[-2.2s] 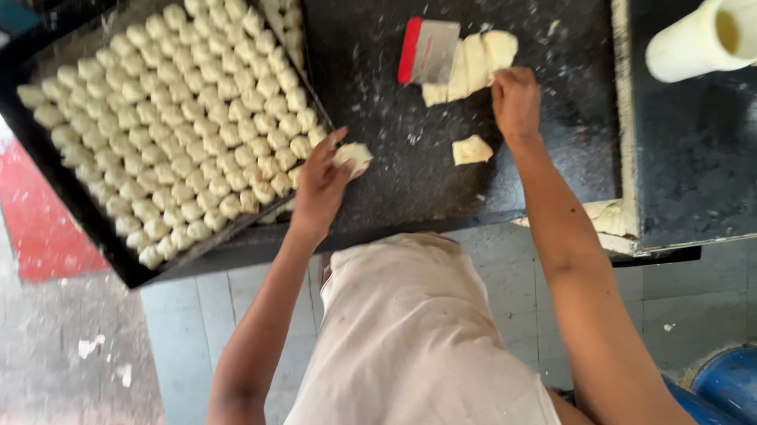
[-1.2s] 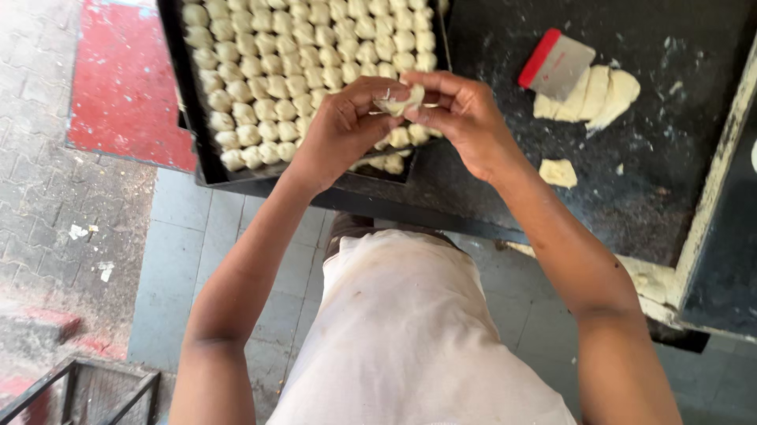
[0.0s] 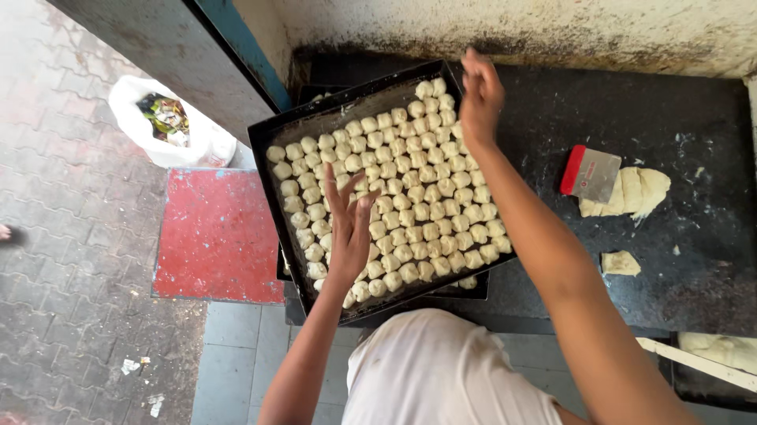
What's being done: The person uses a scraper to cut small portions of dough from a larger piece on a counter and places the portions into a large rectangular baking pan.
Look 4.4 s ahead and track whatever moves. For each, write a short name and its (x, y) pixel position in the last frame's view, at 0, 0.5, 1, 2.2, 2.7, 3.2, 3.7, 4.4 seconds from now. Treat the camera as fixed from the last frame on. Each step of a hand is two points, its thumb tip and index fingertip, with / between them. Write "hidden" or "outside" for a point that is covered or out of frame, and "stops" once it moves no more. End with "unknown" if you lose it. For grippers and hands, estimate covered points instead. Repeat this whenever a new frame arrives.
small dough portion: (620, 263) (620, 263) (561, 245) (623, 246) (560, 224) (481, 200) (480, 105) hidden
left hand: (362, 197)/(325, 165) (541, 260)/(552, 246) (571, 248)/(571, 234) (645, 261)/(644, 243) (588, 236)/(580, 215) (493, 214)/(484, 190) (391, 246)/(359, 211) (556, 270)/(561, 247)
right hand: (471, 66)/(463, 55) (666, 255)/(693, 253) (606, 272)/(604, 252) (668, 259)/(673, 254) (601, 257)/(607, 245) (502, 238)/(511, 228) (506, 125)/(497, 110) (629, 139)/(649, 124)

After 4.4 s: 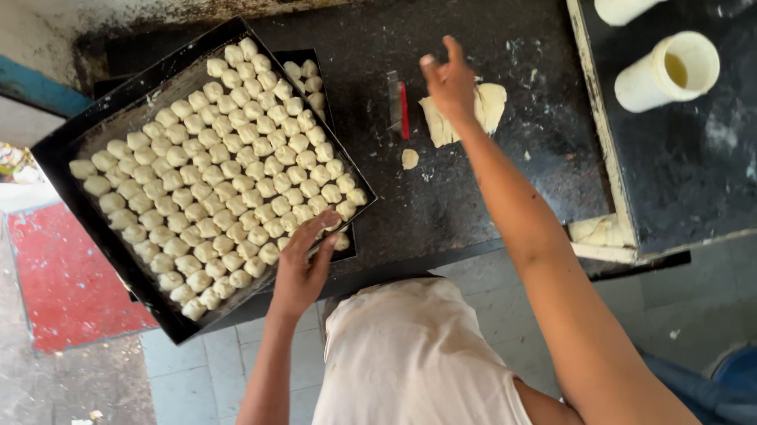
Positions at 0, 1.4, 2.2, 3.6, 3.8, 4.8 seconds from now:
metal dough scraper with red handle: (399, 106) (399, 106) (399, 109) (476, 119) stops
long dough strip: hidden (452, 191) (432, 187) hidden hidden hidden
small dough portion: hidden hidden hidden (404, 170) (397, 158) (437, 168)
left hand: (335, 236)/(332, 211) (427, 206)/(427, 182) (410, 198)/(405, 179) (409, 179)/(397, 159) (409, 172)/(401, 155) (424, 165)/(425, 154)
right hand: (428, 67)/(447, 46) (440, 211)/(440, 192) (402, 114)/(407, 86) (414, 174)/(408, 155) (404, 177)/(406, 169) (450, 172)/(445, 165)

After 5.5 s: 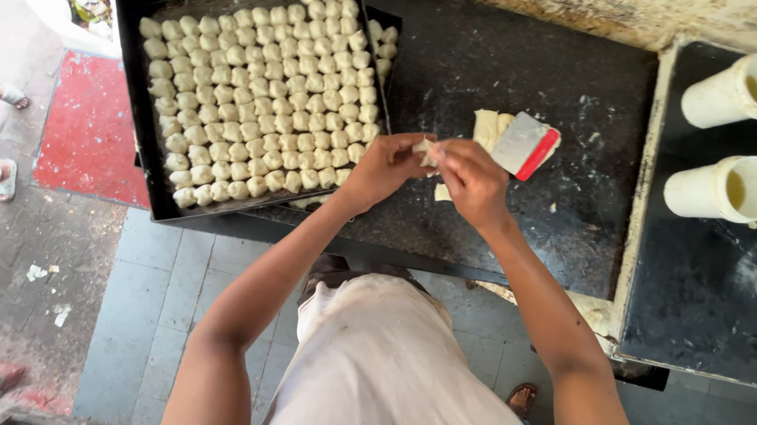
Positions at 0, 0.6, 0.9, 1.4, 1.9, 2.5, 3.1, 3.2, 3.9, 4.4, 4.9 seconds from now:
small dough portion: (426, 151) outside hidden hidden hidden hidden hidden hidden hidden hidden hidden
small dough portion: (442, 192) (444, 190) (445, 189) (447, 187) (409, 149) (457, 184) (428, 179) (420, 174) (375, 173) (290, 121) outside
left hand: (425, 161)/(435, 139) (195, 85)/(116, 39) (238, 146)/(238, 124) (404, 182)/(417, 163) (418, 157)/(423, 143) (454, 199)/(469, 163) (434, 191)/(443, 170) (424, 193)/(429, 175) (378, 178)/(379, 169) (267, 137)/(281, 106) (70, 44)/(86, 20)
right hand: (437, 155)/(435, 144) outside (347, 22)/outside (453, 194)/(452, 173) (405, 185)/(403, 174) (470, 188)/(487, 157) (443, 182)/(434, 165) (432, 188)/(431, 169) (392, 181)/(382, 163) (288, 109)/(276, 90) (214, 42)/(177, 8)

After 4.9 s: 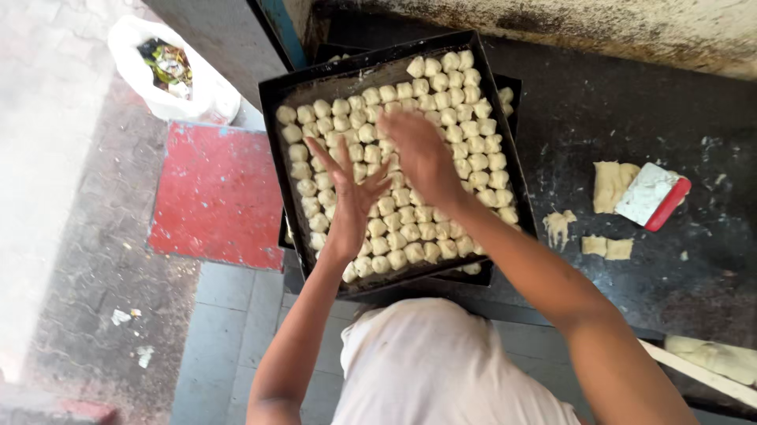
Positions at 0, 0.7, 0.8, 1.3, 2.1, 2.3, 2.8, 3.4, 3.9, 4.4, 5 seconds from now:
small dough portion: (594, 246) (594, 246) (598, 239) (536, 220) (575, 241) (541, 219) (512, 224) hidden hidden hidden hidden
small dough portion: (619, 249) (619, 249) (619, 249) (619, 249) (619, 249) (619, 249) (619, 249) (619, 249) (619, 249) (546, 228) (551, 228)
left hand: (332, 173)/(312, 140) (459, 193)/(464, 181) (517, 219)/(525, 208) (549, 230)/(552, 214) (584, 262)/(592, 249) (552, 237)/(554, 227) (513, 235)/(516, 208) (336, 201)/(278, 167) (461, 221)/(467, 219) (577, 241)/(583, 223) (581, 240)/(587, 233)
right hand: (397, 139)/(382, 121) (577, 260)/(589, 254) (594, 257)/(599, 242) (584, 228)/(573, 215) (593, 255)/(584, 235) (616, 304)/(617, 297) (531, 249)/(526, 241) (380, 102)/(368, 83) (602, 226)/(601, 219) (605, 264)/(599, 236) (613, 291)/(616, 288)

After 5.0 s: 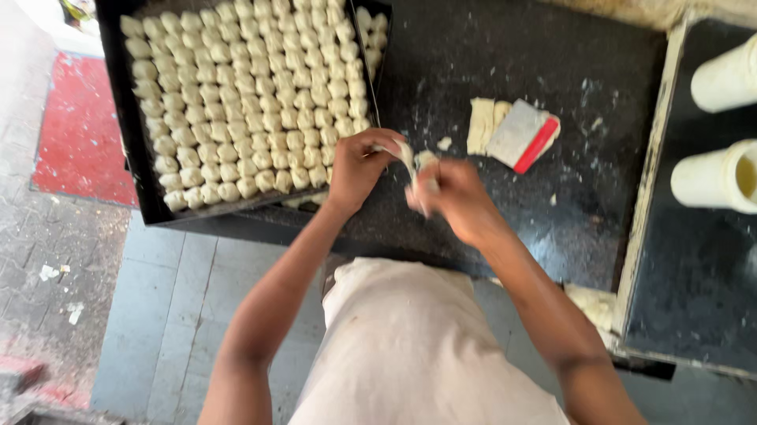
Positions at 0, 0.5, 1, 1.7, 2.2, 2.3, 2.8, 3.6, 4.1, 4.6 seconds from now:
metal dough scraper with red handle: (522, 136) (522, 136) (522, 136) (522, 136) (518, 144) (520, 141) (517, 141) (517, 141) (486, 132) (452, 190)
small dough portion: (403, 155) (374, 152) (288, 123) outside stops
long dough strip: (480, 126) (480, 126) (480, 126) (480, 126) (480, 126) (480, 126) (444, 154) (454, 199) (443, 197) (430, 193)
left hand: (396, 151)/(398, 142) (368, 151)/(365, 137) (252, 126)/(263, 100) (75, 112)/(63, 80) (288, 136)/(299, 127) (315, 151)/(329, 144) (423, 180)/(431, 177) (427, 210)/(429, 189) (407, 205)/(402, 189) (406, 207)/(399, 196)
right hand: (424, 206)/(430, 205) (379, 159)/(375, 146) (254, 137)/(242, 107) outside (508, 135)/(574, 120) (510, 140)/(560, 120) (442, 167)/(455, 151) (442, 226)/(447, 207) (494, 143)/(529, 126) (456, 178)/(476, 164)

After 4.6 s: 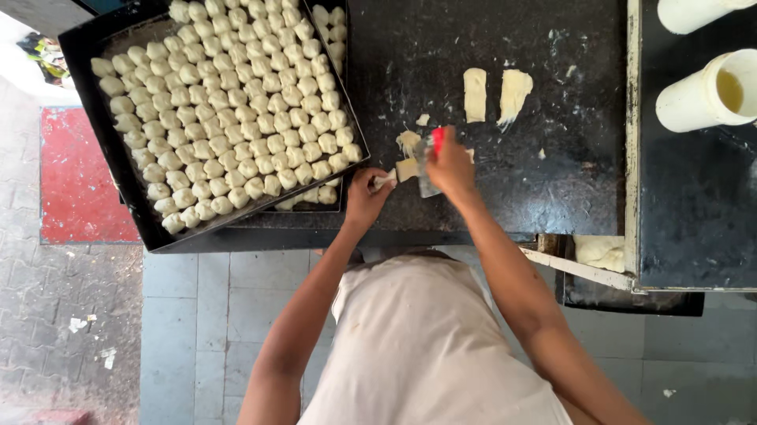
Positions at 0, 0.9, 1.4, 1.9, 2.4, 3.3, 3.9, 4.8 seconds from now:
metal dough scraper with red handle: (429, 161) (496, 135) stops
small dough portion: (384, 181) (369, 143) (312, 124) (252, 132) (151, 31) stops
small dough portion: hidden (398, 174) (398, 174) (398, 174) (398, 174) (379, 144) (362, 148) (395, 163)
left hand: (390, 187)/(381, 178) (357, 137)/(368, 120) (308, 127)/(305, 113) (209, 126)/(223, 112) (84, 136)/(87, 120) (382, 148)/(387, 125) (353, 150)/(355, 130) (386, 158)/(387, 151)
right hand: (429, 148)/(446, 130) (364, 145)/(355, 137) (385, 156)/(389, 128) (219, 135)/(196, 118) outside (435, 130)/(432, 115) (366, 169)/(361, 135) (403, 179)/(406, 168)

